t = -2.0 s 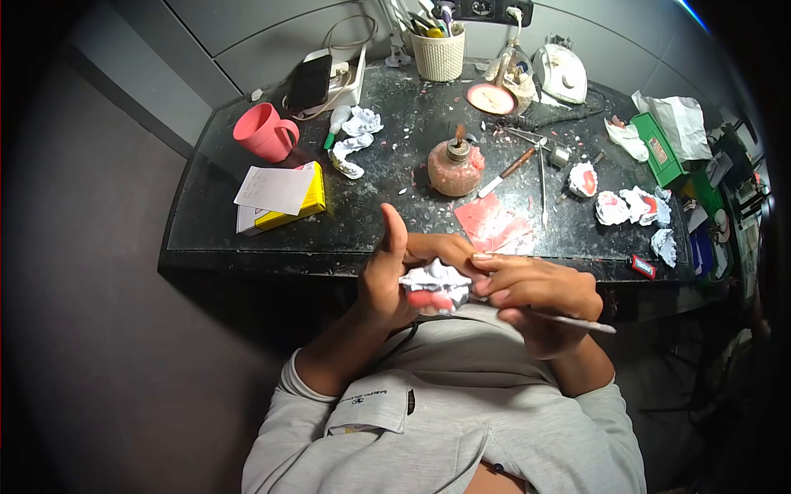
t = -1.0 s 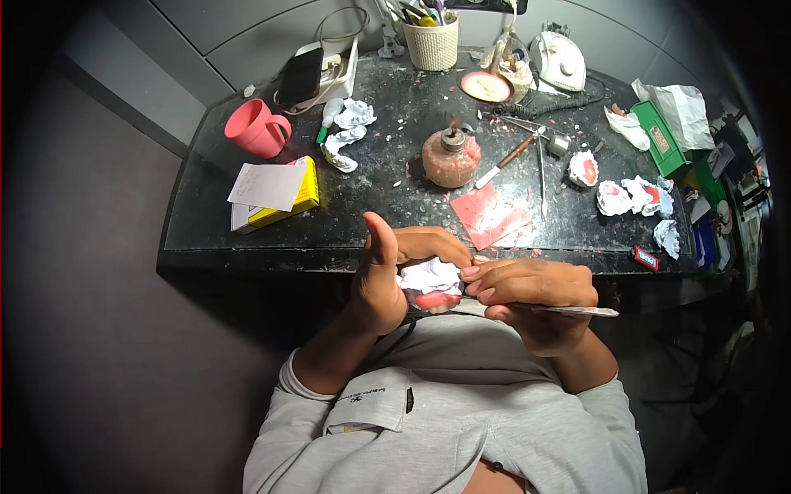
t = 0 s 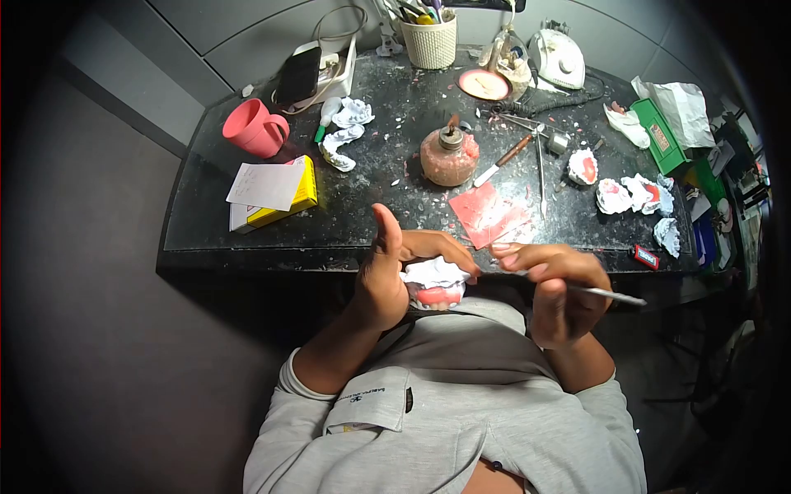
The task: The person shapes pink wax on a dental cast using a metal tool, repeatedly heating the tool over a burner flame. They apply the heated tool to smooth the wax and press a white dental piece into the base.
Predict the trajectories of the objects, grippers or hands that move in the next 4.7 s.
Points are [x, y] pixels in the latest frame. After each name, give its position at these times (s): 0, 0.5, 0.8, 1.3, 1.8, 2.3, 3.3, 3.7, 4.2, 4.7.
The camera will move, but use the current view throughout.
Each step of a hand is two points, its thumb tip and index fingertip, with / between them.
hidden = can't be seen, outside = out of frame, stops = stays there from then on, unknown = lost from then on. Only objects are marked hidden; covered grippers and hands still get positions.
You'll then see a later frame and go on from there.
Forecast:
white dental cast with pink wax and teeth: [435, 282] [433, 283] [431, 284] [431, 285] [433, 286] [437, 288] [437, 249] [442, 225] [456, 231] [456, 241]
metal wax carving tool: [562, 285] [519, 311] [516, 313] [515, 314] [516, 309] [511, 308] [597, 265] [580, 250] [557, 266] [556, 278]
left hand: [364, 205]/[467, 270] [366, 219]/[458, 265] [358, 220]/[457, 270] [375, 218]/[461, 244] [366, 203]/[462, 280] [373, 201]/[463, 273] [373, 223]/[451, 221] [464, 250]/[447, 193] [486, 254]/[446, 181] [479, 258]/[440, 186]
right hand: [537, 287]/[527, 275] [474, 312]/[479, 294] [471, 312]/[474, 296] [472, 307]/[475, 295] [480, 304]/[480, 291] [475, 302]/[476, 290] [586, 262]/[562, 253] [552, 239]/[546, 223] [514, 253]/[512, 242] [513, 266]/[513, 254]

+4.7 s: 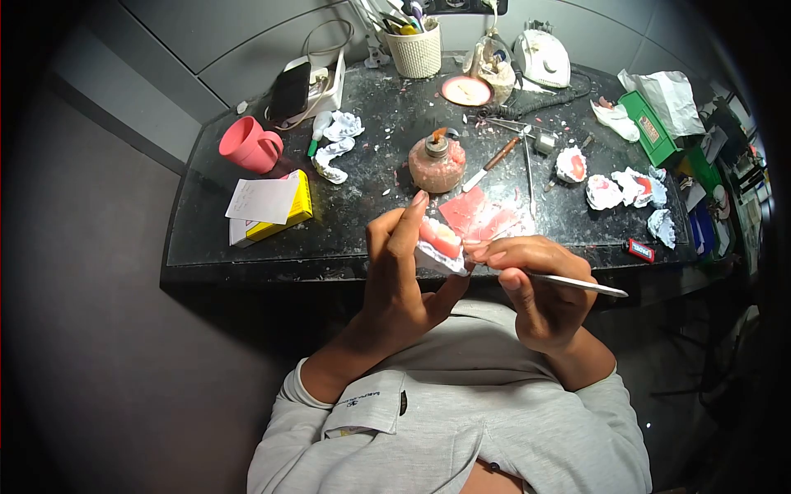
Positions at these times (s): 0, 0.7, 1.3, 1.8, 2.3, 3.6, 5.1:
white dental cast with pink wax and teeth: [441, 246] [435, 251] [434, 252] [436, 252] [443, 256] [442, 259] [423, 255]
metal wax carving tool: [539, 275] [534, 299] [535, 297] [538, 291] [543, 284] [539, 284] [588, 255]
left hand: [466, 261]/[421, 194] [465, 262]/[411, 202] [473, 271]/[408, 201] [472, 272]/[419, 204] [474, 289]/[434, 204] [467, 295]/[437, 206] [359, 241]/[470, 222]
right hand: [495, 266]/[495, 255] [483, 286]/[486, 267] [483, 283]/[485, 266] [488, 279]/[485, 263] [494, 275]/[493, 260] [492, 269]/[489, 257] [568, 264]/[551, 246]

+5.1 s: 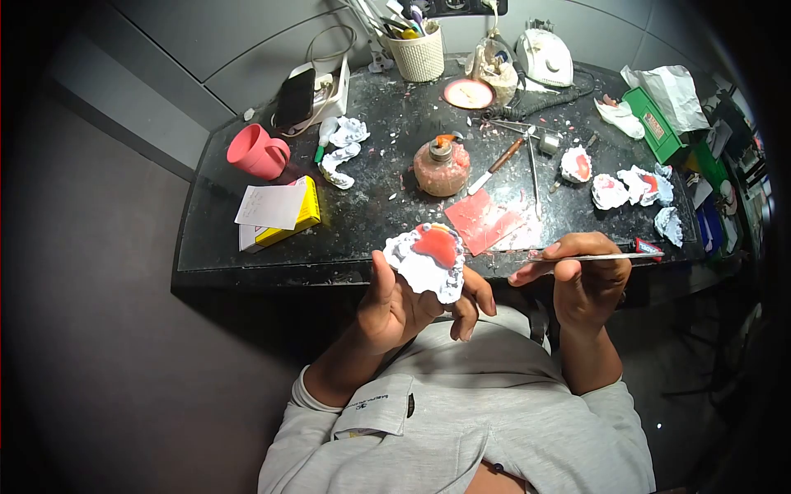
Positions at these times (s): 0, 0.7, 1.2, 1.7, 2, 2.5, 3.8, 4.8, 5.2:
white dental cast with pink wax and teeth: [426, 259] [427, 244] [433, 249] [433, 243] [429, 235] [434, 256] [435, 278] stops
metal wax carving tool: [590, 257] [577, 251] [586, 249] [592, 237] [604, 229] [607, 229] [509, 337] [510, 337] [516, 329]
left hand: [363, 246]/[472, 226] [371, 216]/[462, 242] [376, 220]/[465, 240] [384, 226]/[467, 234] [392, 234]/[447, 210] [440, 275]/[435, 209] [468, 280]/[434, 261] [471, 287]/[437, 256] [472, 290]/[436, 262]
right hand: [570, 266]/[553, 248] [552, 246]/[547, 238] [556, 243]/[553, 231] [567, 229]/[564, 219] [581, 218]/[576, 209] [583, 217]/[579, 210] [472, 294]/[472, 279] [479, 294]/[478, 280] [479, 296]/[479, 279]

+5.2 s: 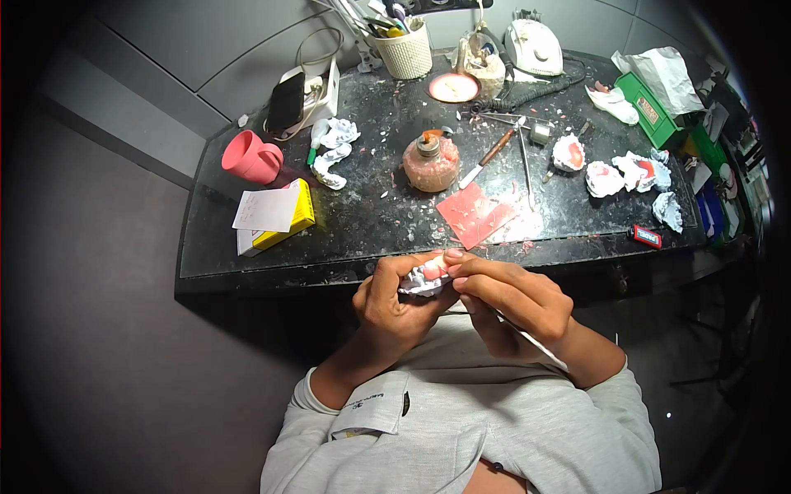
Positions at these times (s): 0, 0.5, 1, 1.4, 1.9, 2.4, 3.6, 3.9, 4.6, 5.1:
white dental cast with pink wax and teeth: [425, 275] [430, 276] [435, 279] [432, 282] [435, 283] [435, 287] [423, 312] [422, 313] [420, 312] [424, 293]
metal wax carving tool: [507, 322] [519, 304] [525, 275] [523, 277] [528, 271] [528, 266] [522, 310] [518, 312] [515, 306] [553, 264]
left hand: [463, 284]/[425, 257] [465, 283]/[428, 260] [464, 289]/[434, 260] [466, 296]/[436, 264] [465, 298]/[436, 268] [465, 306]/[436, 272] [441, 340]/[445, 276] [437, 341]/[442, 278] [436, 338]/[437, 274] [451, 323]/[434, 266]
right hand: [468, 290]/[466, 273] [477, 280]/[473, 272] [482, 273]/[475, 262] [479, 276]/[473, 267] [484, 278]/[477, 272] [489, 275]/[481, 273] [477, 312]/[470, 305] [472, 313]/[466, 308] [469, 308]/[463, 305] [515, 274]/[509, 255]

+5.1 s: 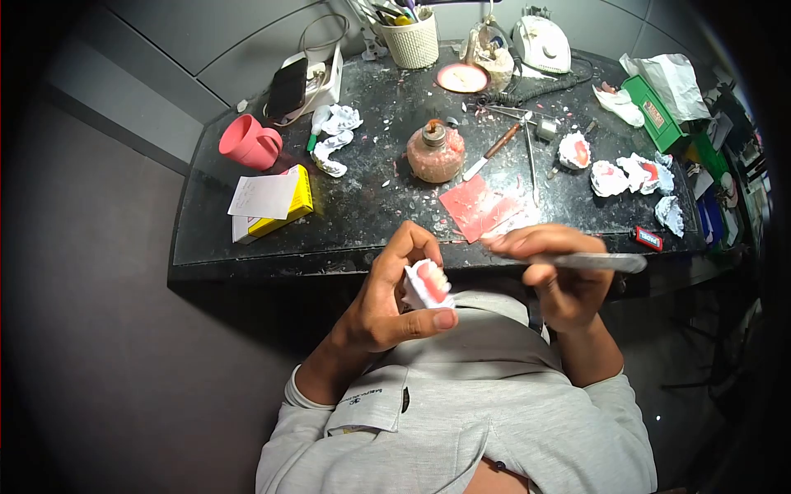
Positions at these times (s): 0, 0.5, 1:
white dental cast with pink wax and teeth: [428, 287] [442, 279] [431, 282]
metal wax carving tool: [562, 261] [556, 295] [523, 329]
left hand: [455, 318]/[438, 258] [471, 322]/[429, 254] [477, 315]/[425, 259]
right hand: [524, 269]/[518, 250] [501, 280]/[506, 257] [476, 297]/[472, 279]

